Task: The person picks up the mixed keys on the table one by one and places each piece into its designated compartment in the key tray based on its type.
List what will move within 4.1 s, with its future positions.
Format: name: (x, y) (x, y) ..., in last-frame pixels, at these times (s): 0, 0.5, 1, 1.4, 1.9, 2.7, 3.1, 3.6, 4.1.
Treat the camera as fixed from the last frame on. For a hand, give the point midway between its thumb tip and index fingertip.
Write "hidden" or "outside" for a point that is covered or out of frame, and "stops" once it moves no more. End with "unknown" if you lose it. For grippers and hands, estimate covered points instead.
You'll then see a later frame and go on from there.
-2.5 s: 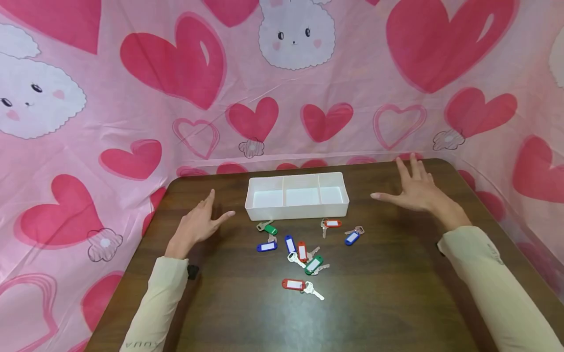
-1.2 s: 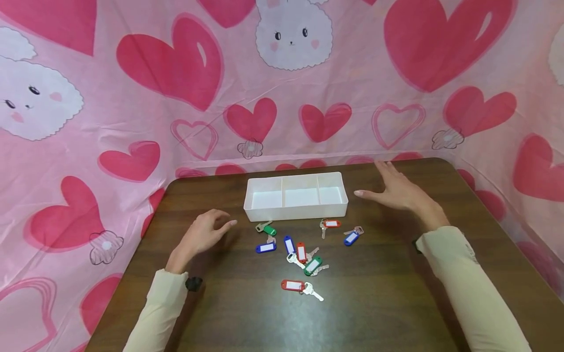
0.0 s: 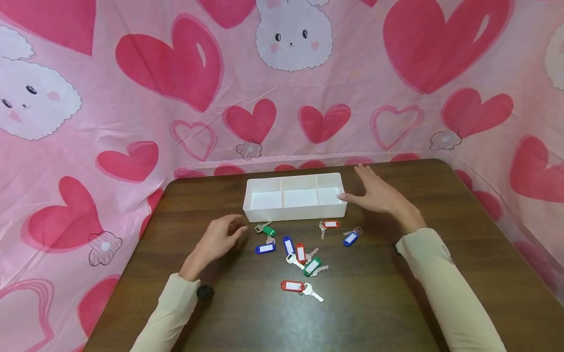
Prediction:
left hand: (243, 225) (248, 226) (254, 231) (258, 233) stops
right hand: (349, 181) (342, 184) (337, 186) (335, 187) stops

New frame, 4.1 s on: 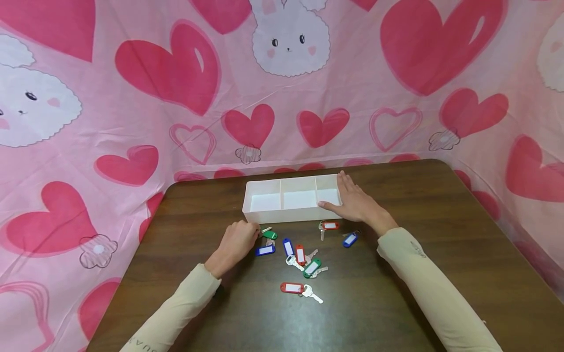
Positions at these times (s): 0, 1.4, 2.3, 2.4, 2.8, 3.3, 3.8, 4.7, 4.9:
key with green tag: (269, 234) (265, 229) (263, 228) (263, 229) (262, 227) (260, 225) (258, 218) (258, 212) (258, 211)
left hand: (258, 235) (258, 229) (259, 223) (259, 222) (257, 221) (254, 219) (253, 213) (251, 207) (251, 205)

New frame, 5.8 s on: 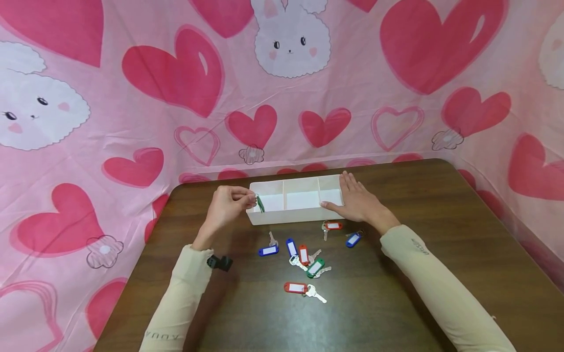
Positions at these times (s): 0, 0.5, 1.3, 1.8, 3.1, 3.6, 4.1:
key with green tag: (260, 203) (262, 200) (263, 194) (263, 191) (267, 186) (271, 184) (272, 185)
left hand: (252, 198) (255, 194) (256, 188) (255, 185) (260, 178) (264, 177) (265, 176)

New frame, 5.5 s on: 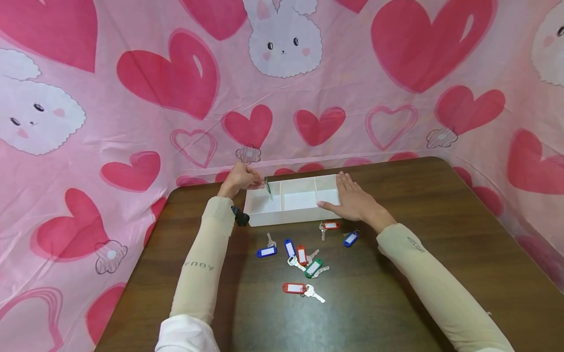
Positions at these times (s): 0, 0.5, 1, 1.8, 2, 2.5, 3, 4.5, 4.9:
key with green tag: (268, 188) (265, 200) stops
left hand: (262, 179) (263, 180) (267, 182) (269, 196) (271, 199) (275, 209) (276, 217) (276, 244) (276, 247)

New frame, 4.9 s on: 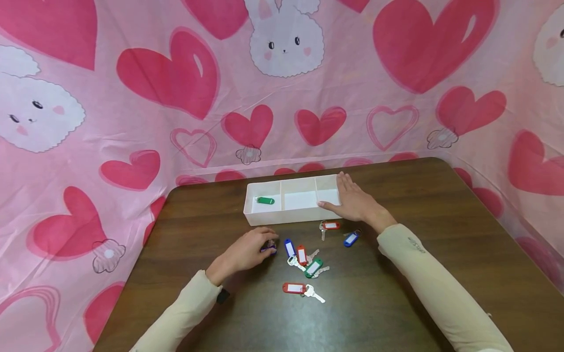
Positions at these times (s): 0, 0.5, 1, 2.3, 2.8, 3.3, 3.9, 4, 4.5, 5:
key with blue tag: (269, 249) (269, 249) (269, 249) (272, 254) (271, 253) (277, 249) (277, 243) (276, 242) (275, 237) (275, 233)
left hand: (276, 247) (276, 251) (277, 252) (277, 256) (276, 251) (274, 246) (273, 241) (272, 241) (272, 235) (271, 228)

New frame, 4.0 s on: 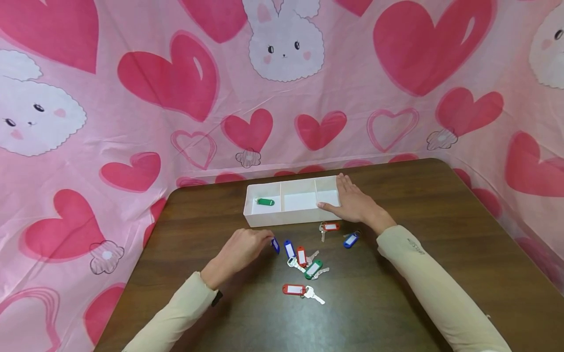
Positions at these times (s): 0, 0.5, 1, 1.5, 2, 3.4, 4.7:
key with blue tag: (275, 244) (274, 240) (274, 236) (273, 228) (273, 223) (279, 210) (286, 197)
left hand: (272, 243) (271, 237) (271, 231) (270, 223) (271, 217) (274, 204) (281, 189)

